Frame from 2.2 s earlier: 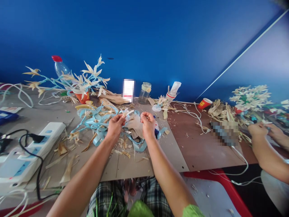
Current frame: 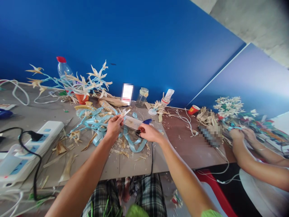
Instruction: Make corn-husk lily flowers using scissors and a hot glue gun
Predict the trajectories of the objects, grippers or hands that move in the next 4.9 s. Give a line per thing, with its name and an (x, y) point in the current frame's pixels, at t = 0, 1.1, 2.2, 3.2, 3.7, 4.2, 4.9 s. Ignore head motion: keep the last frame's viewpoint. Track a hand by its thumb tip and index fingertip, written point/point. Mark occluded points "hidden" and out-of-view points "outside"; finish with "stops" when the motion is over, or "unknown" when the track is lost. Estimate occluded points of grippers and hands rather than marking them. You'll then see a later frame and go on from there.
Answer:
small corn-husk lily flower on a wire stem: (125, 113) (128, 114) (137, 121) (137, 123) (138, 125) stops
black-handled scissors: (138, 132) (148, 126) (159, 134) (160, 135) (165, 136) (163, 135) (162, 135)
left hand: (124, 116)/(123, 118) (128, 117)/(127, 119) (133, 124)/(134, 125) (134, 125)/(135, 127) (135, 127)/(135, 129) stops
right hand: (141, 135)/(138, 131) (150, 129)/(143, 125) (158, 138)/(152, 137) (159, 141)/(154, 139) (169, 141)/(161, 141) (166, 139)/(159, 142) (164, 140)/(158, 141)

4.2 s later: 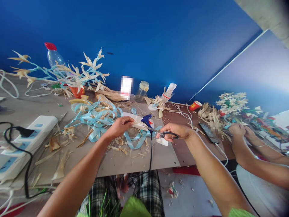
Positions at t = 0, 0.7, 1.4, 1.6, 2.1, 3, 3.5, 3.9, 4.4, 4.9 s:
small corn-husk lily flower on a wire stem: (137, 122) (137, 122) (137, 122) (137, 122) (137, 122) (137, 122) (135, 119) (124, 108) (124, 107) (127, 110)
black-handled scissors: (163, 133) (162, 132) (162, 132) (166, 136) (163, 132) (161, 132) (165, 136) (142, 124) (129, 128) (129, 128)
narrow corn-husk petal strip: (142, 126) (142, 126) (142, 126) (142, 126) (143, 126) (143, 126) (141, 125) (135, 120) (129, 115) (129, 115)
left hand: (133, 123)/(134, 125) (134, 123)/(134, 125) (134, 123)/(134, 126) (134, 123)/(134, 126) (134, 124)/(135, 126) (135, 124)/(135, 126) (133, 122)/(133, 123) (123, 112)/(123, 113) (124, 112)/(122, 113) (127, 114)/(126, 115)
right hand: (166, 137)/(158, 139) (163, 138)/(157, 138) (164, 140)/(157, 138) (169, 143)/(160, 141) (165, 139)/(159, 139) (164, 139)/(157, 138) (160, 141)/(157, 140) (138, 130)/(140, 126) (132, 119)/(129, 118) (129, 111)/(129, 113)

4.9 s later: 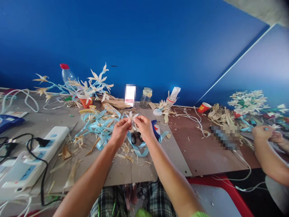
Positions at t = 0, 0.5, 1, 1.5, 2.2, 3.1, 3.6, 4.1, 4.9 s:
blue hot glue gun: (155, 128) (155, 128) (155, 128) (151, 126) (160, 124) (149, 123) (149, 124) (147, 125) (147, 126)
narrow corn-husk petal strip: (134, 122) (145, 122) (152, 122) (151, 119) (150, 116) (151, 117) (148, 123) (146, 124) (145, 125)
right hand: (134, 118)/(134, 120) (148, 120)/(146, 120) (157, 122)/(154, 120) (153, 134)/(156, 126) (163, 124)/(163, 123) (148, 130)/(144, 124) (144, 132)/(141, 129) (141, 133)/(139, 130) (141, 133)/(139, 133)

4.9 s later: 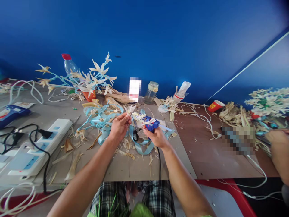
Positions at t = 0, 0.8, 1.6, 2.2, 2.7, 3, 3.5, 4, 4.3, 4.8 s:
small corn-husk lily flower on a wire stem: (130, 110) (130, 110) (130, 110) (128, 110) (129, 109) (133, 111) (135, 113) (137, 114) (138, 114) (129, 110)
blue hot glue gun: (151, 124) (150, 125) (156, 123) (159, 119) (154, 128) (156, 128) (159, 129) stops
narrow corn-husk petal strip: (149, 122) (148, 123) (155, 120) (156, 115) (161, 127) (138, 118) (132, 116) hidden hidden hidden
left hand: (130, 115)/(129, 115) (131, 115)/(130, 115) (130, 115)/(128, 115) (129, 116)/(127, 116) (130, 115)/(128, 113) (132, 117)/(131, 111) (134, 118)/(131, 112) (139, 120)/(135, 114) (137, 120)/(137, 115) (132, 116)/(130, 118)
right hand: (144, 130)/(142, 130) (144, 130)/(143, 132) (148, 128)/(146, 128) (155, 123)/(157, 121) (160, 130)/(162, 125) (145, 120)/(143, 118) (134, 117)/(134, 119) (136, 118)/(138, 121) (137, 117)/(136, 119) (137, 118)/(134, 117)

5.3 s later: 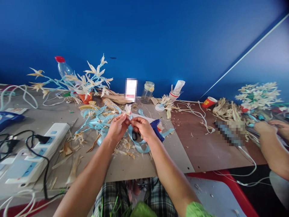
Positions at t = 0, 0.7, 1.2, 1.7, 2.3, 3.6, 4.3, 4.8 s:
small corn-husk lily flower on a wire stem: (128, 110) (129, 110) (126, 110) (125, 109) (123, 108) (122, 108) (125, 109) (126, 110)
right hand: (131, 122)/(132, 122) (132, 121)/(133, 122) (132, 121)/(132, 119) (140, 117)/(138, 117) (133, 124)/(131, 124) (126, 141)/(124, 140) (137, 124)/(138, 125) (140, 121)/(140, 122)

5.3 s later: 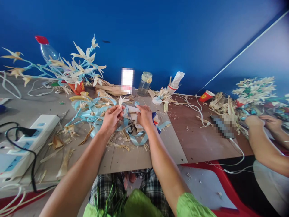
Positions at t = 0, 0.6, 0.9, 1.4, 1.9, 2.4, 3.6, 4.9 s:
small corn-husk lily flower on a wire stem: (121, 101) (121, 101) (121, 102) (121, 101) (123, 102) (122, 103) (129, 106) (133, 110)
left hand: (124, 107)/(124, 109) (124, 107)/(124, 109) (123, 107)/(124, 109) (123, 107)/(124, 109) (124, 107)/(125, 110) (125, 109)/(125, 111) (131, 113)/(132, 112) (135, 116)/(131, 117)
right hand: (139, 113)/(136, 107) (139, 109)/(139, 103) (130, 116)/(130, 112) (132, 111)/(130, 110) (142, 106)/(142, 104) (142, 134)/(140, 131) (135, 111)/(136, 112) (137, 110)/(138, 113)

